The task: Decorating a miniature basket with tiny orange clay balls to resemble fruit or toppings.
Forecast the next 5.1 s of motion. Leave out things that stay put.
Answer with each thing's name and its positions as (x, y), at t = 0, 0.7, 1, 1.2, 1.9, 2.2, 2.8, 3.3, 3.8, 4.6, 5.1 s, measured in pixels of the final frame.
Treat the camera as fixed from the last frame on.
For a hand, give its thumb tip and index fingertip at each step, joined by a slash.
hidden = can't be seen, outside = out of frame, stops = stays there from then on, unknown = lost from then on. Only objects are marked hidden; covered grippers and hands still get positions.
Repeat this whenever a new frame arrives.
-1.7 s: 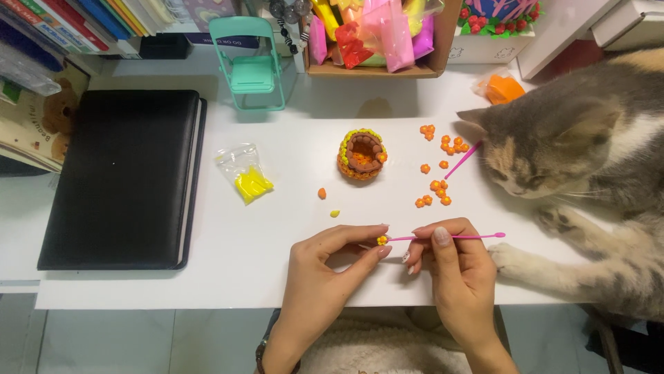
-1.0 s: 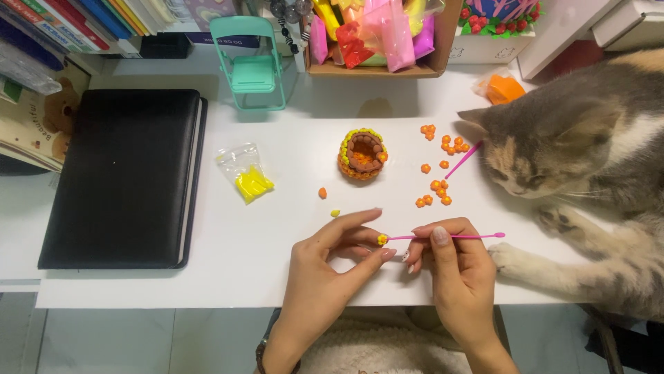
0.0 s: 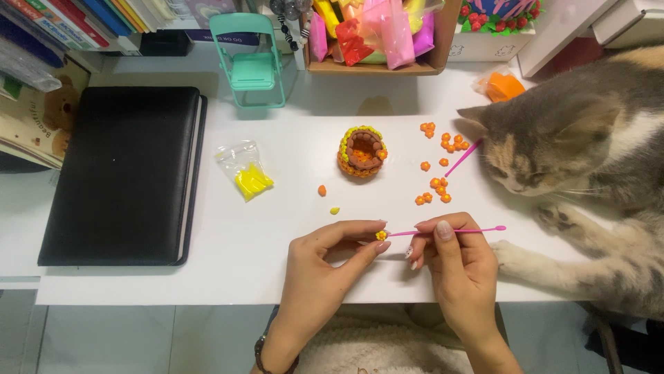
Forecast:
pink plastic sculpting knife: (446, 232) (445, 232) (444, 233) (445, 233) (444, 234) (445, 234) (447, 234) (446, 233) (447, 233) (446, 235) (476, 230)
yellow clay flower: (382, 236) (382, 237) (381, 237) (381, 239) (379, 239) (380, 237) (382, 238) (382, 239) (383, 237) (387, 242) (408, 226)
left hand: (384, 246)/(384, 231) (385, 247)/(385, 232) (385, 247)/(385, 232) (386, 248)/(385, 232) (391, 249)/(382, 234) (388, 246)/(383, 235) (386, 247)/(389, 231) (386, 247)/(389, 231) (387, 251)/(385, 225) (364, 189)/(361, 108) (394, 180)/(368, 119)
right hand: (443, 228)/(422, 233) (441, 228)/(419, 233) (439, 230)/(417, 234) (438, 230)/(418, 234) (436, 230)/(416, 233) (440, 231)/(419, 233) (442, 230)/(420, 235) (439, 229)/(419, 235) (443, 227)/(421, 231) (447, 230)/(428, 233) (479, 224)/(461, 224)

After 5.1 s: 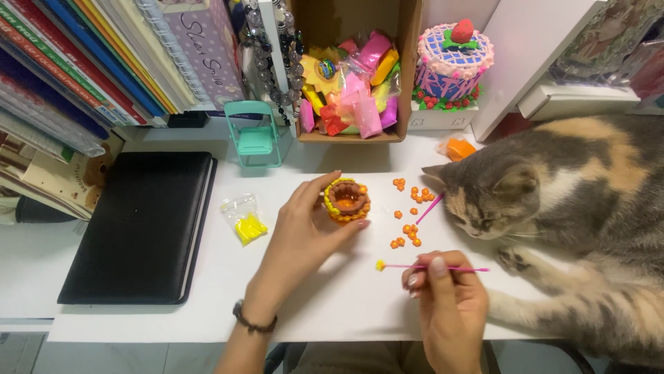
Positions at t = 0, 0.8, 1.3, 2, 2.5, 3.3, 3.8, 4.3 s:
pink plastic sculpting knife: (436, 268) (465, 270) (461, 271) (460, 270) (465, 270) (433, 296) (450, 297) (396, 288)
yellow clay flower: (380, 265) (394, 241) (390, 241) (390, 239) (389, 239) hidden hidden hidden
miniature clay basket: (347, 201) (380, 237) (381, 237) (381, 236) (380, 237) (377, 239) (342, 225) (337, 216)
left hand: (365, 225)/(344, 177) (405, 258)/(358, 197) (407, 257)/(362, 197) (406, 256)/(361, 195) (406, 254)/(359, 194) (397, 261)/(358, 196) (360, 252)/(324, 187) (347, 240)/(324, 186)
right hand: (438, 262)/(424, 263) (459, 259)/(448, 258) (452, 259)/(443, 257) (449, 259)/(443, 259) (459, 259)/(452, 259) (432, 310)/(407, 271) (449, 311)/(433, 281) (376, 296)/(378, 277)

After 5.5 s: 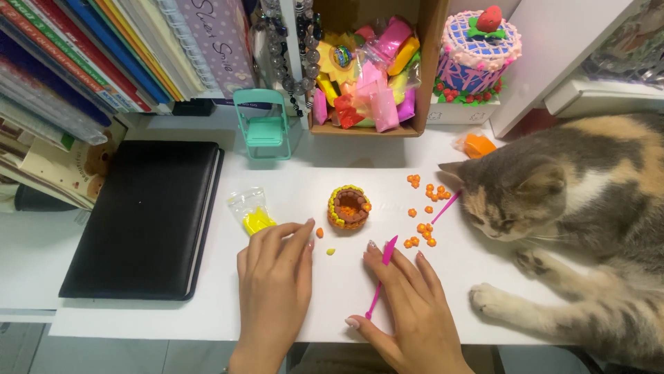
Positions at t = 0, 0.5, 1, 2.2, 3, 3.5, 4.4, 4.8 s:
small orange clay lump: (320, 233) (321, 233) (375, 291) hidden hidden hidden (312, 262) (312, 262)
left hand: (311, 248)/(313, 224) (322, 241)/(320, 227) (367, 280)/(383, 294) (387, 333)/(395, 344) (365, 290)/(367, 291) (312, 264)/(312, 253) (400, 333)/(398, 291) (394, 329)/(377, 293)
right hand: (351, 318)/(369, 258) (355, 314)/(361, 259) (395, 313)/(408, 278) (388, 338)/(388, 332) (429, 293)/(400, 272) (391, 304)/(389, 263) (404, 320)/(398, 277) (395, 321)/(388, 275)

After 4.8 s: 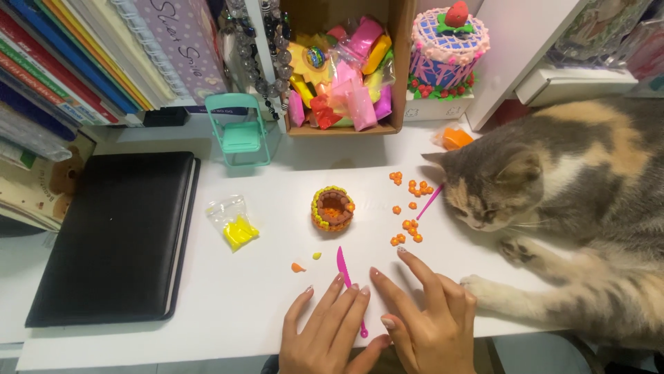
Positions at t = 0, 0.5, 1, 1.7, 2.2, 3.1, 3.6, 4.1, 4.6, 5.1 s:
small yellow clay lump: (316, 256) (316, 256) (316, 256) (316, 256) (316, 256) (316, 256) (316, 256) (319, 257) (384, 325) (378, 318)
tiny orange clay ball: hidden hidden hidden hidden (384, 276) (366, 270) stops
left hand: (385, 329)/(366, 294) (305, 241)/(303, 227) (303, 254)/(298, 237) (311, 269)/(292, 243) (308, 273)/(285, 240) (297, 275)/(295, 257) (299, 266)/(294, 261) (317, 263)/(315, 257) (377, 321)/(373, 318) (388, 328)/(391, 321)
right hand: (385, 321)/(375, 274) (381, 328)/(375, 275) (377, 333)/(371, 277) (382, 332)/(373, 278) (385, 326)/(389, 269) (394, 310)/(381, 267) (390, 294)/(378, 276) (388, 293)/(378, 279) (387, 335)/(391, 310) (388, 329)/(393, 317)

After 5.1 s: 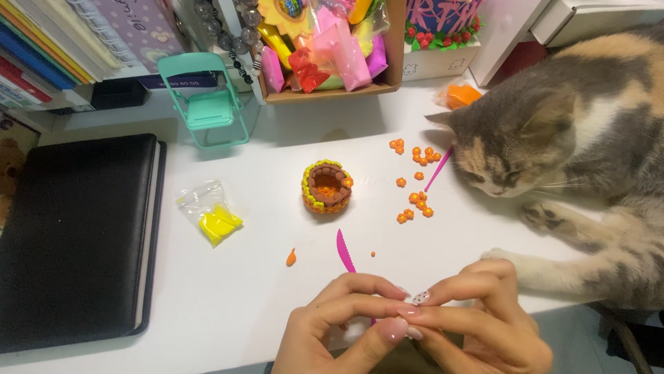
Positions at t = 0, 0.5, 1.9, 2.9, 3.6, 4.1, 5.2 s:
tiny yellow clay ball: hidden (429, 296) hidden hidden hidden (374, 248) (382, 253)
left hand: (406, 322)/(409, 313) (380, 302)/(382, 303) (354, 264)/(352, 260) stops
right hand: (407, 324)/(412, 309) (428, 298)/(426, 283) (408, 337)/(395, 276) (418, 343)/(393, 283) (443, 335)/(400, 287) (430, 274)/(378, 246) (393, 255)/(391, 251)

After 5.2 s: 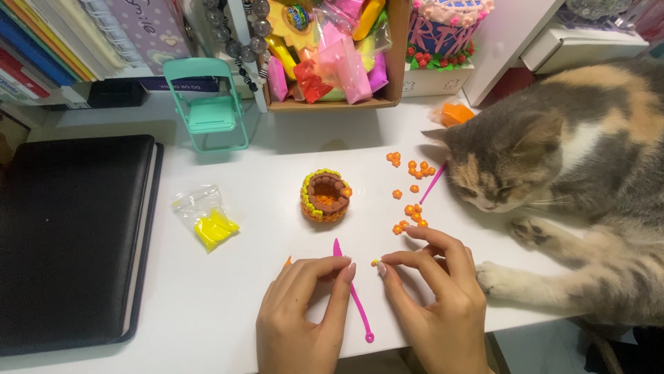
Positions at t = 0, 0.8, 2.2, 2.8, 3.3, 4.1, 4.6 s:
small yellow clay lump: hidden (356, 276) (354, 273) (354, 272) (353, 270) (351, 277) (340, 286)
left hand: (349, 269)/(348, 269) (348, 274)/(354, 283) (349, 280)/(349, 282) (348, 280)/(348, 281) (349, 280)/(348, 281) (340, 277)/(354, 278) (352, 286)/(345, 286)
right hand: (388, 264)/(386, 260) (361, 288)/(363, 266) (391, 294)/(381, 268) (394, 336)/(383, 287) (410, 349)/(386, 292) (396, 343)/(374, 280) (402, 341)/(380, 280)

